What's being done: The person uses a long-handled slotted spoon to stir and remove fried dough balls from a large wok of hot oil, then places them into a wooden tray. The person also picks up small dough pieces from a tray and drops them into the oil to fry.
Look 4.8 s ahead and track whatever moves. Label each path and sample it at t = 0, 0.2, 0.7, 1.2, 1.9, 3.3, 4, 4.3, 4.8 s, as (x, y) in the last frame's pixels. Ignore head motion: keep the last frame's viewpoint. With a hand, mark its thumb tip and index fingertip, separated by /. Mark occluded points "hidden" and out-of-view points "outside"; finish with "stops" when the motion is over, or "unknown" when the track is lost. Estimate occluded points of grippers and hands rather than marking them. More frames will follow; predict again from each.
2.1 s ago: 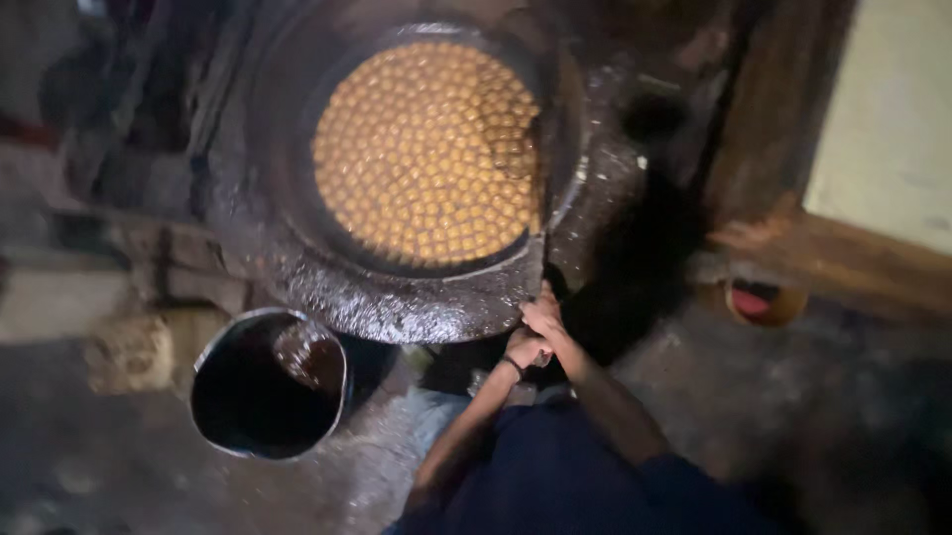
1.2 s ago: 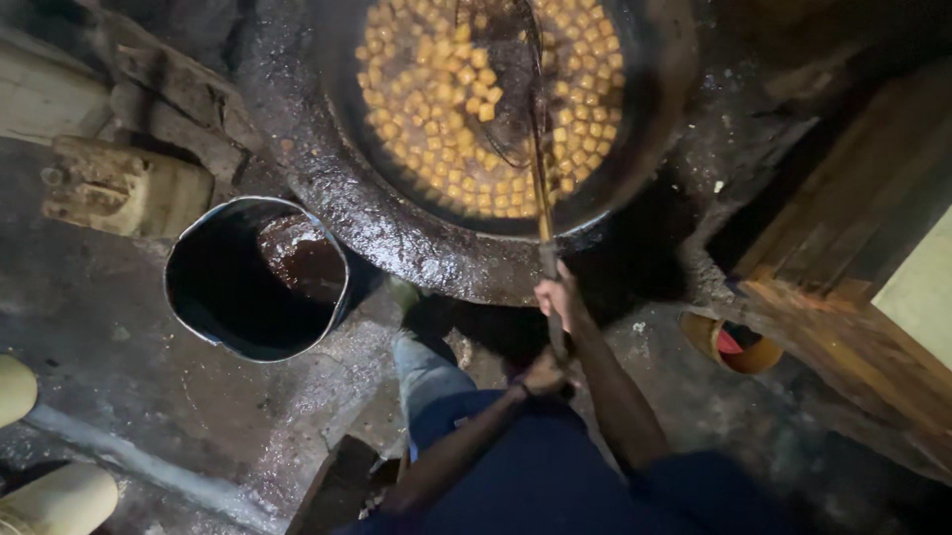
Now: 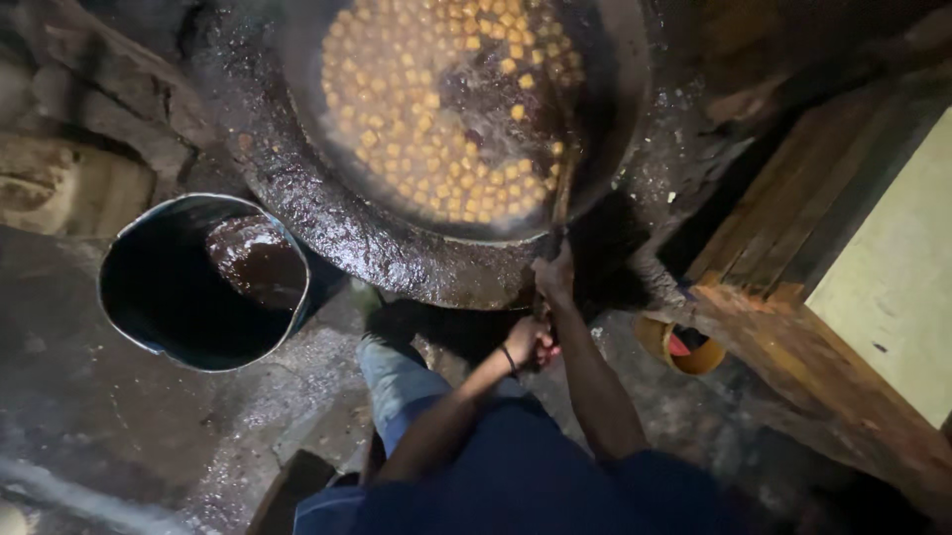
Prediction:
long-handled wire skimmer: (564, 193) (565, 196) (524, 213) (524, 229) (472, 223) (555, 231) (563, 282) (569, 308) (577, 330)
batch of golden fried dough balls: hidden hidden hidden hidden (502, 134) (582, 128) (579, 172) (580, 216) (594, 237)
left hand: (548, 332)/(547, 334) (544, 313)/(540, 321) (548, 329)/(540, 339) (568, 325)/(569, 327) (478, 347)/(473, 322) (577, 369)/(555, 362) (599, 436)/(571, 425) (604, 444)/(575, 435) (602, 465)/(581, 453)
right hand: (536, 258)/(547, 238) (532, 250)/(545, 242) (511, 272)/(515, 269) (516, 280)/(520, 276) (462, 264)/(460, 278) (556, 301)/(546, 311) (560, 349)/(561, 353) (568, 367)/(569, 371) (571, 385)/(571, 387)

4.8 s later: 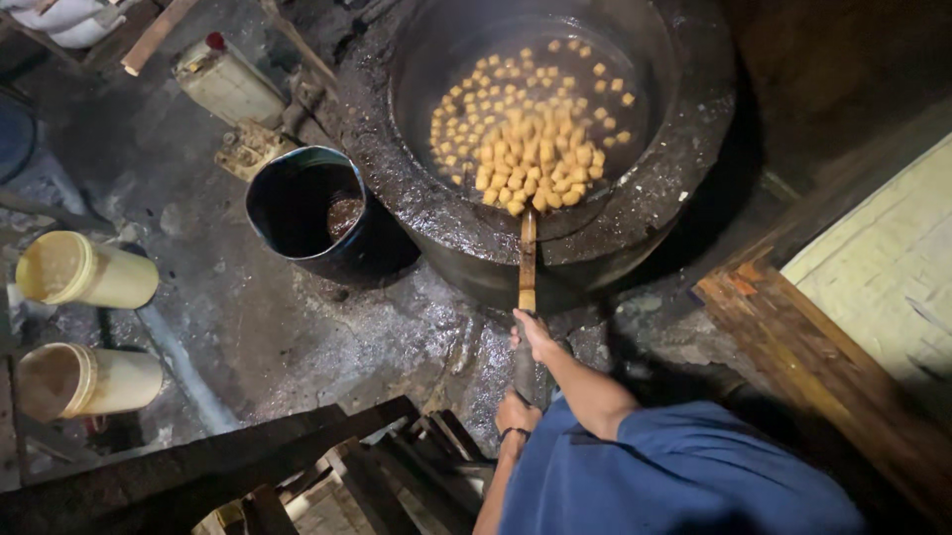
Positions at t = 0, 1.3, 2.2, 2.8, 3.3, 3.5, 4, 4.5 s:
long-handled wire skimmer: (528, 256) (541, 254) outside outside outside outside outside (724, 237)
batch of golden fried dough balls: (538, 159) (559, 156) outside outside outside outside outside hidden
left hand: (532, 404)/(516, 389) (536, 403)/(523, 388) outside/(744, 517) outside outside outside outside (668, 441)/(665, 403)
right hand: (511, 302)/(515, 311) (520, 299)/(522, 312) (870, 473)/(874, 438) outside outside outside outside (654, 347)/(668, 341)

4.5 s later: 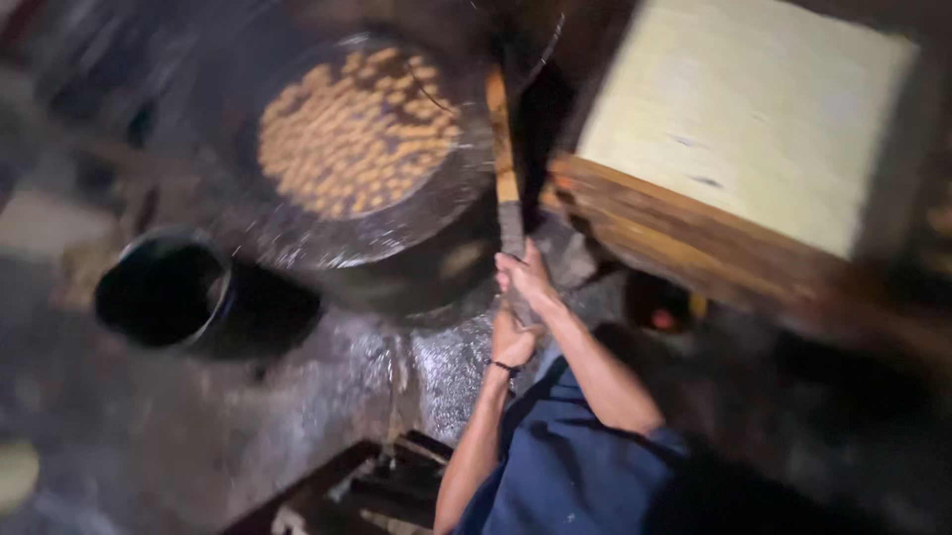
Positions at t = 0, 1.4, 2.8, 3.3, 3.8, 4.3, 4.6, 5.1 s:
long-handled wire skimmer: (501, 141) (358, 175) (341, 139) (314, 106) (366, 193) (390, 218) (413, 243) (418, 222)
batch of golden fried dough balls: hidden hidden (303, 63) (269, 27) (319, 73) (339, 110) (372, 158) (358, 110)
left hand: (540, 325)/(528, 297) (431, 204)/(440, 209) (371, 205)/(369, 209) (347, 177)/(340, 183) (411, 319)/(397, 311) (464, 358)/(450, 354) (486, 365)/(467, 359) (514, 345)/(492, 341)
right hand: (500, 257)/(510, 248) (381, 204)/(382, 209) (340, 179)/(349, 174) (323, 164)/(332, 159) (370, 246)/(372, 255) (403, 287)/(413, 287) (419, 298)/(429, 304) (437, 287)/(448, 289)

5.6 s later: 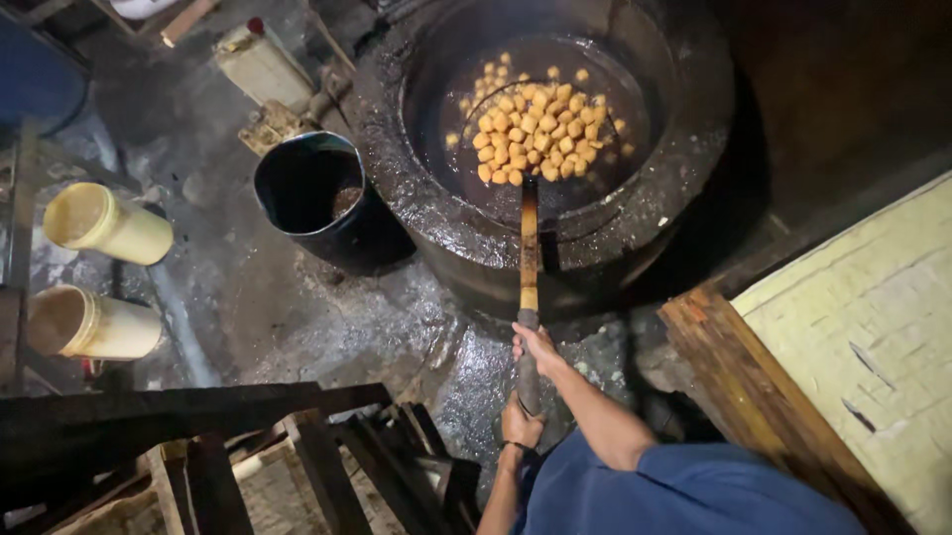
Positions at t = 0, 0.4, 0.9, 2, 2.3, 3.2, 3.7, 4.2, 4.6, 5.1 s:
long-handled wire skimmer: (530, 245) (531, 262) (678, 287) outside outside outside (704, 268) (647, 136) (640, 131) (576, 177)
batch of golden fried dough balls: (538, 132) (538, 165) (802, 189) outside outside outside hidden hidden hidden hidden
left hand: (544, 411)/(526, 389) (544, 411)/(529, 390) (558, 489)/(556, 457) outside outside outside (635, 471)/(631, 423) (547, 316)/(538, 307) (600, 259)/(592, 258) (632, 259)/(649, 275)
right hand: (511, 321)/(519, 325) (510, 322)/(518, 326) (603, 379)/(595, 375) outside outside outside (635, 376)/(650, 370) (631, 206)/(652, 192) (646, 195)/(657, 184) (590, 221)/(596, 227)

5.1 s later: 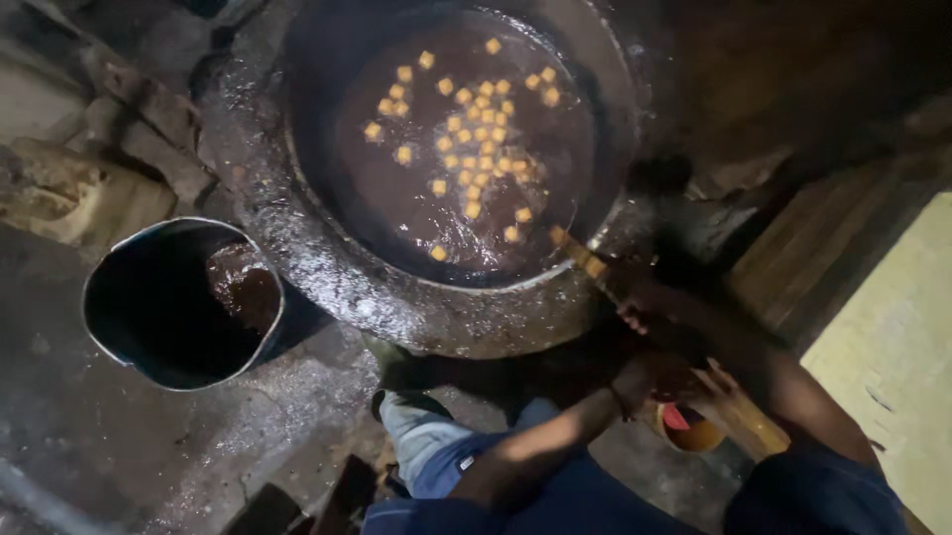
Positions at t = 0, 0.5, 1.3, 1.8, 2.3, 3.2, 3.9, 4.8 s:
long-handled wire skimmer: (577, 254) (428, 254) (505, 219) (493, 156) (448, 187) (446, 158) (481, 145) (482, 326)
batch of golden fried dough balls: (476, 134) (476, 134) (502, 132) (471, 82) (439, 105) (459, 82) (507, 86) (462, 192)
left hand: (681, 364)/(695, 372) (523, 351)/(519, 351) (489, 328)/(489, 323) (524, 267)/(520, 269) (494, 294)/(489, 297) (468, 282)/(452, 276) (484, 257)/(478, 260) (516, 493)/(497, 475)
right hand: (609, 309)/(617, 316) (460, 314)/(463, 317) (474, 271)/(473, 277) (487, 225)/(492, 222) (452, 255)/(455, 256) (439, 237)/(442, 237) (461, 208)/(463, 210) (479, 391)/(480, 410)

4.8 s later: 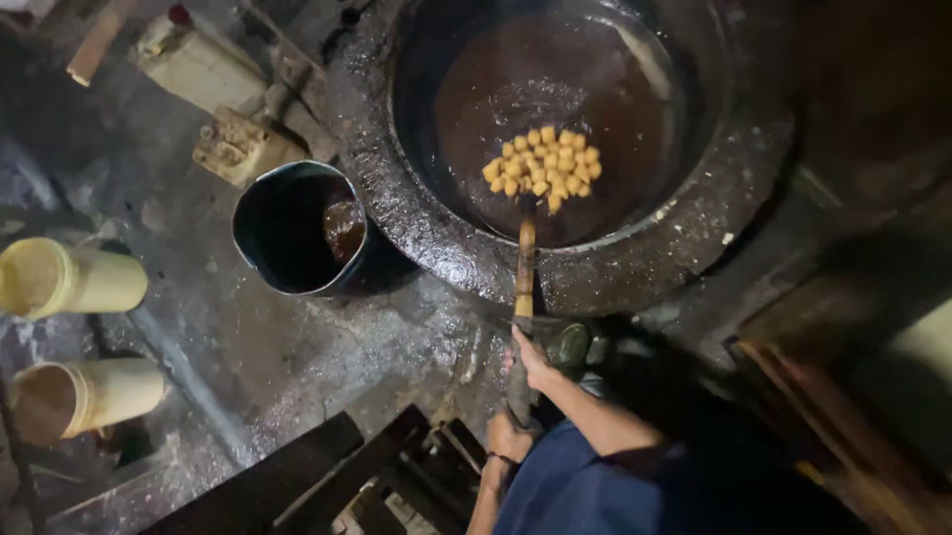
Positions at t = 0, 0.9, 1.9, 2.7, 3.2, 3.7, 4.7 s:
long-handled wire skimmer: (525, 267) (553, 307) (558, 356) (559, 327) (557, 335) (409, 284) (364, 320)
batch of golden fried dough balls: (543, 165) (586, 176) (570, 262) (577, 211) (568, 220) (336, 167) (295, 259)
left hand: (532, 426)/(518, 408) (543, 487)/(527, 467) (561, 510)/(547, 487) (560, 503)/(546, 479) (564, 498)/(550, 478) (509, 429)/(490, 419) (451, 426)/(471, 428)
right hand: (513, 327)/(512, 346) (529, 388)/(534, 396) (536, 418)/(540, 428) (541, 408)/(546, 415) (536, 407)/(542, 411) (452, 379)/(457, 372) (727, 515)/(729, 506)

